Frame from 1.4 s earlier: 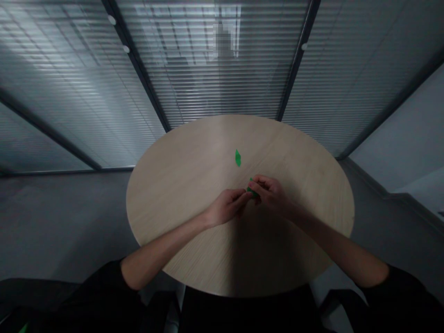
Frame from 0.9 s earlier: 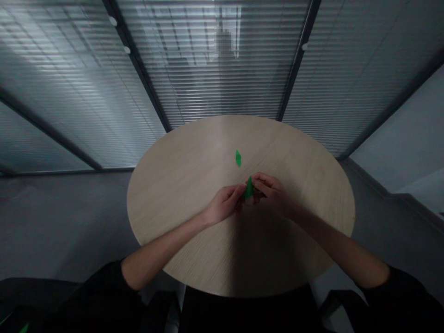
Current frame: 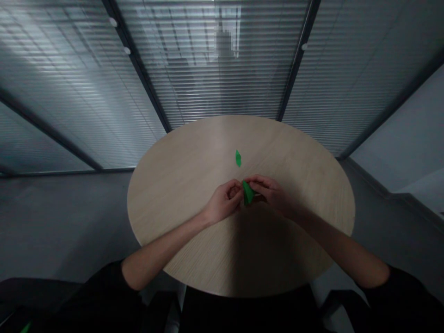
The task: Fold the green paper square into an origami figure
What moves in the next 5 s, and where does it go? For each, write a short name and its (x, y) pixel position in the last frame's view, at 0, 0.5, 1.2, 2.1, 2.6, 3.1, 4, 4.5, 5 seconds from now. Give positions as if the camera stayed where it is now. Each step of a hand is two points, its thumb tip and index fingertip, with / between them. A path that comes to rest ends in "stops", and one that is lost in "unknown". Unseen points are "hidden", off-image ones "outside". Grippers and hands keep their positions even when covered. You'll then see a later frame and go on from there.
green folded origami paper: (248, 192) (238, 188) (247, 184) (245, 185) (244, 185) (247, 187) stops
left hand: (247, 190)/(244, 195) (241, 187)/(235, 192) (242, 180)/(243, 181) (246, 187)/(243, 184) (244, 188)/(240, 182) (241, 184)/(241, 183) (246, 191)/(245, 183) (247, 192)/(243, 182) (240, 188)/(241, 184)
right hand: (247, 184)/(244, 184) (240, 204)/(242, 183) (249, 186)/(248, 179) (248, 192)/(248, 183) (247, 192)/(247, 182) (249, 198)/(244, 183) (249, 186)/(248, 183) stops

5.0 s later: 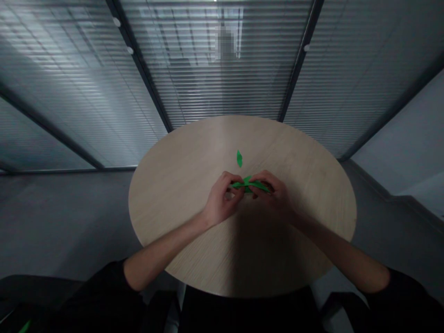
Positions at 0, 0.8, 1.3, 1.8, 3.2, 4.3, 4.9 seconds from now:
green folded origami paper: (249, 185) (251, 185) (252, 186) (252, 185) (257, 187) stops
left hand: (241, 188)/(242, 185) (244, 187)/(243, 185) (246, 188)/(245, 186) (247, 189)/(243, 187) (249, 191)/(242, 186) (252, 191)/(251, 183) (251, 191)/(252, 183)

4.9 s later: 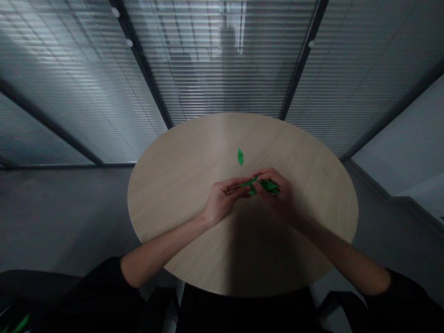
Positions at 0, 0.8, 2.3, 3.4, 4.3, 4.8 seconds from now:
left hand: (252, 189)/(252, 182) (253, 190)/(254, 182) (251, 187)/(255, 182) (244, 180)/(253, 180) (251, 186)/(254, 181) (249, 187)/(251, 182)

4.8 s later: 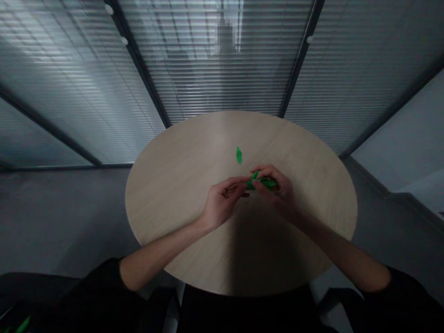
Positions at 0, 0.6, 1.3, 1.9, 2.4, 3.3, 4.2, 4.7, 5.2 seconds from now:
green folded origami paper: (258, 182) (256, 183) (252, 181) (251, 179) (249, 179) (255, 182) (255, 183) (253, 184) (248, 183)
left hand: (248, 186)/(250, 180) (249, 186)/(249, 181) (246, 183)/(244, 179) (244, 181)/(241, 177) (242, 181)/(240, 177) (247, 184)/(243, 180) (248, 187)/(244, 182) (250, 187)/(242, 180) (246, 184)/(240, 176)
right hand: (254, 182)/(257, 182) (252, 185)/(254, 185) (249, 184)/(250, 182) (258, 183)/(251, 181) (254, 187)/(247, 184) (251, 181)/(253, 183) (250, 181)/(250, 174) (249, 183)/(248, 179) (248, 188)/(251, 185)

